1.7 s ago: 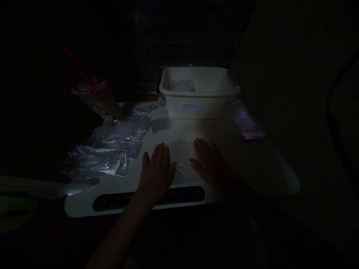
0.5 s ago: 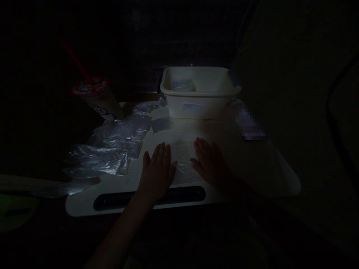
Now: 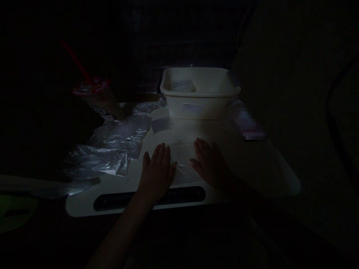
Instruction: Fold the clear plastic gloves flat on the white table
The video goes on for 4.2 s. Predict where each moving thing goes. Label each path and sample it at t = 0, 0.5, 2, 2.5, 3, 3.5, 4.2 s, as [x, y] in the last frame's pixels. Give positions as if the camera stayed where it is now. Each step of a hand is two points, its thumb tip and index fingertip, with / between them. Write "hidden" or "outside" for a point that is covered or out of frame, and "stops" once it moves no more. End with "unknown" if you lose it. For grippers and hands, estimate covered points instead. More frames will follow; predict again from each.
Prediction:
clear plastic glove: [183, 161] [183, 161] [184, 158] [185, 158] [193, 161] [187, 163] [188, 162]
left hand: [174, 165]/[170, 148] [171, 163]/[169, 147] [191, 185]/[196, 177] [190, 181]/[197, 173] [181, 175]/[186, 175] [170, 154]/[169, 155] [176, 155]/[179, 154]
right hand: [191, 162]/[193, 144] [192, 161]/[193, 144] [203, 152]/[201, 139] [203, 152]/[199, 139] [221, 138]/[210, 133] [218, 133]/[190, 149] [199, 155]/[194, 153]

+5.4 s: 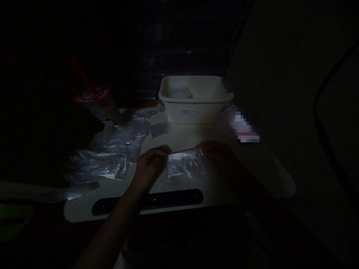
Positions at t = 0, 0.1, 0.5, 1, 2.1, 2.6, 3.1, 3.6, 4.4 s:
left hand: [165, 156]/[167, 156] [167, 155]/[170, 149] [177, 171]/[179, 154] [175, 176]/[176, 157] [176, 173]/[177, 156] [176, 172]/[176, 156] [176, 172]/[177, 154] [176, 173]/[176, 156] [174, 153]/[177, 145]
right hand: [203, 151]/[199, 150] [207, 147]/[201, 147] [190, 158]/[184, 145] [173, 177]/[174, 155] [186, 171]/[188, 152] [197, 163]/[201, 148] [190, 155]/[186, 147] [188, 156]/[187, 154] [190, 146]/[181, 139]

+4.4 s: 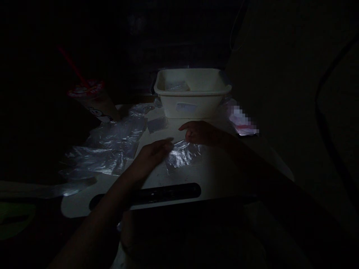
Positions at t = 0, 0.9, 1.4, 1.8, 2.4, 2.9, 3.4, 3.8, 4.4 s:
clear plastic glove: [183, 155] [180, 140] [181, 136] [181, 135] [183, 140] [179, 143] hidden hidden hidden
left hand: [170, 148]/[174, 140] [178, 134]/[179, 133] [177, 135]/[178, 135] [173, 137]/[174, 136] [175, 137]/[177, 128] [179, 147]/[179, 134] [179, 150]/[178, 137] stops
right hand: [187, 141]/[178, 134] [184, 129]/[184, 130] [185, 135]/[189, 138] [188, 134]/[192, 139] [192, 129]/[188, 128] [173, 154]/[176, 135] unknown

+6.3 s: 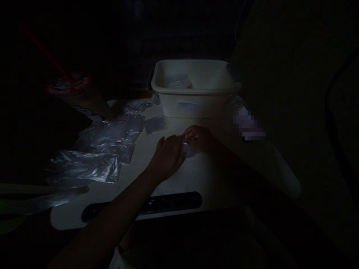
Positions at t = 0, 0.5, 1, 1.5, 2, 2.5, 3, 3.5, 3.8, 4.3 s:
clear plastic glove: [187, 148] [184, 148] [184, 149] [185, 147] [184, 146] [183, 144] [183, 142] [183, 141] [183, 141] [181, 146]
left hand: [185, 155]/[184, 138] [176, 141]/[178, 140] [175, 142]/[176, 141] [174, 140]/[173, 141] [173, 139]/[172, 140] [171, 137]/[171, 140] [173, 137]/[173, 140] stops
right hand: [186, 141]/[183, 138] [185, 138]/[182, 133] [184, 137]/[183, 140] [185, 135]/[184, 139] [186, 134]/[187, 140] [188, 132]/[190, 140] [189, 130]/[193, 137] [191, 128]/[193, 137] [190, 130]/[192, 137] [185, 137]/[185, 140]

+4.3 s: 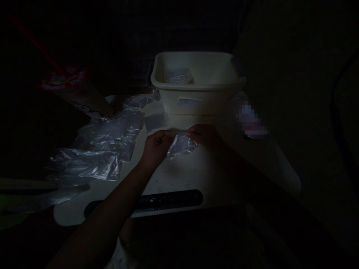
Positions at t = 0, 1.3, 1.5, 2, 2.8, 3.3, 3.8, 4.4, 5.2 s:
clear plastic glove: [182, 143] [181, 136] [183, 136] [183, 133] [198, 91] [175, 70] [175, 77] [175, 72] [175, 72]
small folded clear plastic glove: [155, 121] [155, 121] [155, 121] [155, 121] [155, 121] [155, 121] [155, 120] [149, 120] [168, 127]
left hand: [174, 135]/[175, 138] [177, 138]/[176, 140] [175, 137]/[174, 140] [174, 136]/[173, 138] [163, 131]/[159, 115] [162, 132]/[157, 118] [162, 133]/[157, 118] [139, 127]/[138, 113] [164, 131]/[166, 119]
right hand: [186, 134]/[186, 138] [189, 131]/[192, 138] [191, 129]/[193, 135] [189, 131]/[194, 138] [212, 84]/[213, 93] [184, 59]/[189, 58] [183, 62]/[186, 65] [155, 119]/[148, 120] [171, 120]/[169, 124]

